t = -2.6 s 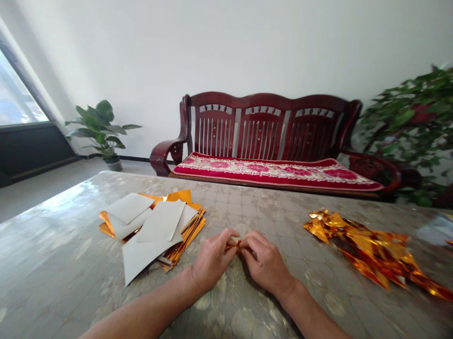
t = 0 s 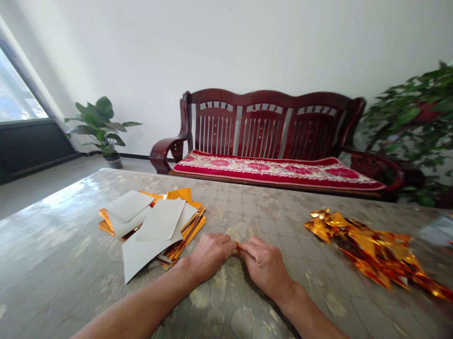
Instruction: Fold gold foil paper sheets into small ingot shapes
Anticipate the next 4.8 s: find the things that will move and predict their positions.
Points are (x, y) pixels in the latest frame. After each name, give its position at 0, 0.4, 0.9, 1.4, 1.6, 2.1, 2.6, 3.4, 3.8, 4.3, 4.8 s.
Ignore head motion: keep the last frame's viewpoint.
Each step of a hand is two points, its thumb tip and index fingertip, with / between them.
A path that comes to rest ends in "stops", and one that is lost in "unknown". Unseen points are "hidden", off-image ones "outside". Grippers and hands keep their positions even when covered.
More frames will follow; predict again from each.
folded gold foil ingot: (239, 248) (239, 251) (238, 251) (238, 244) (238, 244) (239, 246) (240, 247) (239, 248) (240, 242) (237, 242) (240, 238)
left hand: (237, 250)/(229, 254) (234, 255)/(229, 257) (237, 254)/(230, 258) (238, 246)/(234, 248) (239, 247)/(235, 247) (239, 249)/(235, 249) (240, 252)/(234, 252) (238, 250)/(232, 254) (238, 245)/(241, 237) (232, 240)/(233, 245) (230, 238)/(235, 240)
right hand: (243, 247)/(239, 255) (244, 252)/(243, 265) (245, 250)/(243, 262) (245, 246)/(238, 248) (247, 247)/(239, 248) (247, 247)/(239, 249) (245, 249)/(239, 253) (245, 249)/(240, 255) (247, 244)/(241, 237) (248, 250)/(244, 249) (253, 240)/(248, 244)

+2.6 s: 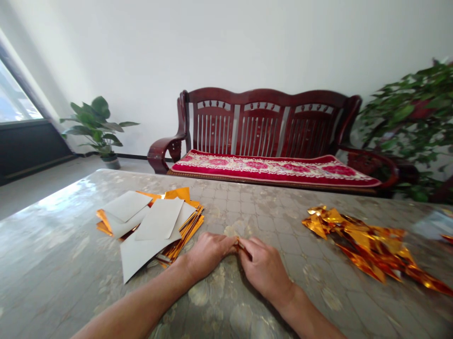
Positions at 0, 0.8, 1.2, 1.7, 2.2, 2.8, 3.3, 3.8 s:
folded gold foil ingot: (238, 245) (237, 246) (238, 240) (235, 240) (237, 236) (237, 236) (236, 234) (235, 233)
left hand: (238, 250)/(232, 250) (236, 248)/(230, 252) (236, 243)/(239, 235) (230, 239)/(231, 244) (228, 236)/(233, 238) (225, 234)/(228, 238) (222, 233)/(227, 235) (223, 234)/(224, 217)
right hand: (243, 247)/(237, 251) (243, 246)/(238, 253) (245, 242)/(239, 235) (245, 248)/(242, 247) (251, 237)/(246, 241) (251, 238)/(247, 243) (249, 239)/(244, 242) (252, 237)/(247, 239)

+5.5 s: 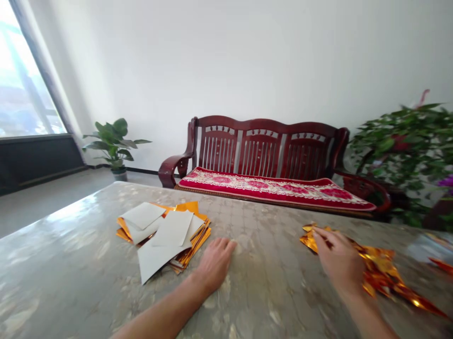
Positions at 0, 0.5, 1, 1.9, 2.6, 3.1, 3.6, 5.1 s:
white-backed gold foil sheet: (174, 229) (174, 228) (196, 236) (240, 252) (241, 246) stops
left hand: (227, 253)/(235, 248) (195, 227)/(188, 215) unknown
right hand: (318, 234)/(314, 229) (264, 249)/(259, 248) (263, 249)/(258, 249) (262, 266)/(248, 265) (253, 269)/(252, 271) (255, 262)/(253, 267) (255, 259)/(258, 269) (256, 259)/(262, 267)

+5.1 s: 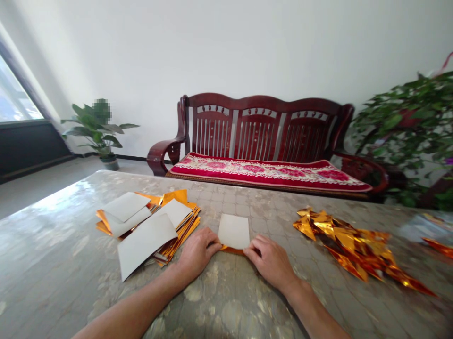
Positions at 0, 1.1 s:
white-backed gold foil sheet: (234, 234) (235, 223)
left hand: (221, 243)/(217, 250) (223, 230)/(218, 238)
right hand: (247, 247)/(252, 255) (253, 235)/(254, 241)

